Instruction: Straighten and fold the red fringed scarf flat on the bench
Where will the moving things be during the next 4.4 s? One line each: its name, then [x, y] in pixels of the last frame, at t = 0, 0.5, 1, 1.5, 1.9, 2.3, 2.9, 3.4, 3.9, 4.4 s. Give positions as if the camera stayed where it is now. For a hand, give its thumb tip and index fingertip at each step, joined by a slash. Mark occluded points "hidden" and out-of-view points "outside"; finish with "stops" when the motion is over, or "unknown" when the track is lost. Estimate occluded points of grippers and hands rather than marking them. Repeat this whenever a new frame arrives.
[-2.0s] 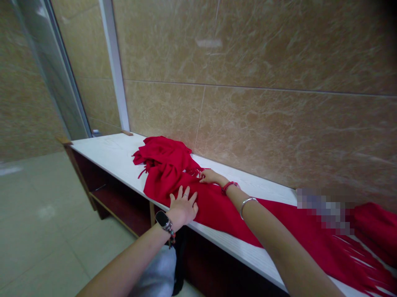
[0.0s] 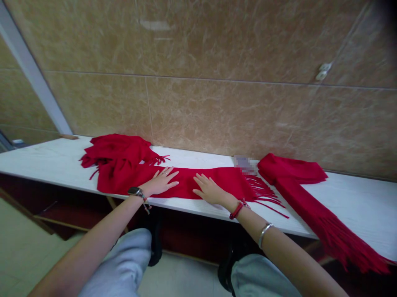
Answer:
red fringed scarf: [164, 181] [162, 181] [174, 183] [173, 181] [174, 182] [175, 181] [183, 168] [175, 169] [174, 170] [172, 170]
left hand: [177, 184]/[178, 174] [175, 197]/[178, 182] [177, 171]/[178, 169] [175, 169]/[173, 170] [178, 169]/[178, 168] [181, 168]/[181, 166] [196, 146]/[197, 144] [234, 153]/[235, 153] [238, 165]/[239, 165] [237, 164]/[239, 163]
right hand: [194, 191]/[194, 179] [190, 199]/[186, 188] [183, 198]/[180, 199] [179, 194]/[179, 196] [183, 194]/[181, 197] [182, 197]/[181, 200] [208, 178]/[205, 180] [256, 185]/[250, 189] [254, 195]/[248, 194] [255, 196]/[246, 187]

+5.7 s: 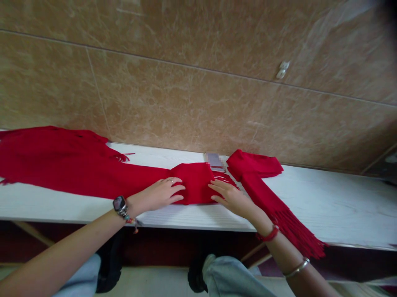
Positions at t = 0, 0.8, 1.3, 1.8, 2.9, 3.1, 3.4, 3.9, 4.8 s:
red fringed scarf: [118, 180] [121, 181] [128, 182] [124, 181] [119, 181] [104, 177] [96, 176] [102, 173] [114, 169]
left hand: [181, 196]/[185, 190] [196, 189]/[187, 172] [196, 191]/[188, 171] [195, 192]/[186, 171] [177, 173]/[171, 165] [156, 173]/[150, 165] [136, 176]/[130, 168] [138, 196]/[154, 181] [145, 177]/[149, 169]
right hand: [213, 195]/[208, 185] [201, 178]/[205, 168] [201, 178]/[205, 170] unknown

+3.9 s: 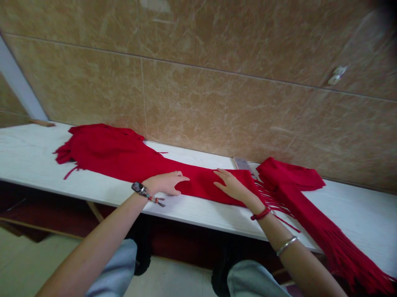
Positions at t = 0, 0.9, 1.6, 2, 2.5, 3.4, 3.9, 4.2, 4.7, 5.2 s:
red fringed scarf: [149, 167] [157, 164] [158, 164] [158, 166] [157, 163] [156, 175] [157, 176] [159, 175] [160, 176] [161, 180]
left hand: [179, 191]/[190, 180] [182, 174]/[185, 167] [185, 173]/[195, 167] [189, 183]/[190, 183] [181, 176]/[183, 179] [129, 186]/[130, 182] [121, 173]/[125, 169] [119, 164]/[125, 163] [109, 164]/[102, 167] unknown
right hand: [216, 183]/[214, 173] [206, 178]/[200, 167] [204, 180]/[201, 175] [206, 180]/[202, 175] [206, 181]/[202, 176] [206, 181]/[203, 179] stops

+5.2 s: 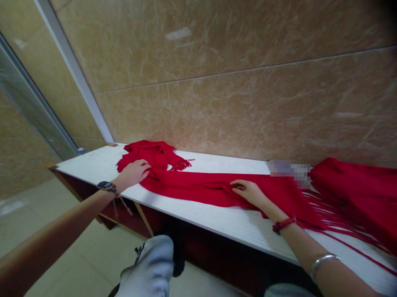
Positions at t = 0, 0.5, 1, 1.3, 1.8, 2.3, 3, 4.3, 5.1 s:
red fringed scarf: [189, 186] [192, 182] [191, 181] [193, 181] [195, 182] [199, 185] [199, 184] [195, 183] [189, 184]
right hand: [234, 189]/[229, 186] [234, 190]/[229, 185] [232, 202]/[227, 203] [249, 207]/[239, 204] [263, 211]/[256, 214] [260, 213]/[252, 213] [259, 200]/[246, 192] [234, 192]/[228, 181] [225, 182]/[220, 174]

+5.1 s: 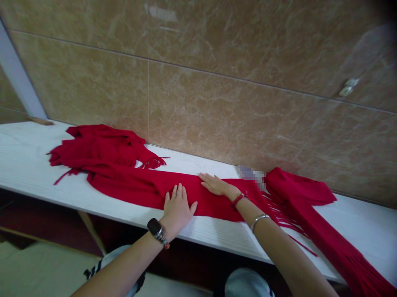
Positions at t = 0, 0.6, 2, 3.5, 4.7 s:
red fringed scarf: [161, 186] [160, 188] [162, 186] [170, 187] [166, 186]
left hand: [194, 202]/[183, 187] [184, 202]/[182, 194] [173, 206]/[172, 193] [162, 180]/[166, 176] [168, 210]/[178, 204]
right hand: [201, 185]/[195, 177] [190, 182]/[185, 175] [182, 172]/[181, 173] [182, 171]/[180, 172] [192, 174]/[188, 170]

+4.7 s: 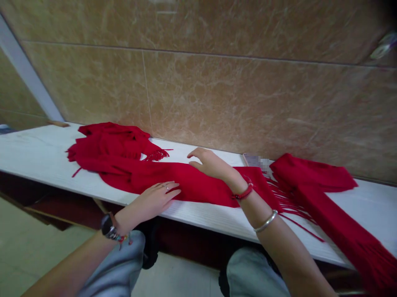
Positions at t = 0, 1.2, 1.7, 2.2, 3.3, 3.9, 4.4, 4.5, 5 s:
left hand: [169, 197]/[180, 192] [179, 191]/[185, 192] [180, 196]/[187, 197] [183, 200]/[190, 200] [187, 206]/[196, 201] [186, 215]/[193, 201] [184, 216]/[186, 196] [184, 216]/[186, 197] [179, 208]/[182, 194]
right hand: [191, 163]/[187, 159] [212, 197]/[209, 198] [211, 199]/[199, 193] [210, 202]/[197, 197] [210, 189]/[203, 189] [193, 187]/[184, 180] [190, 175]/[185, 167] [183, 179]/[175, 172] [176, 175]/[170, 168]

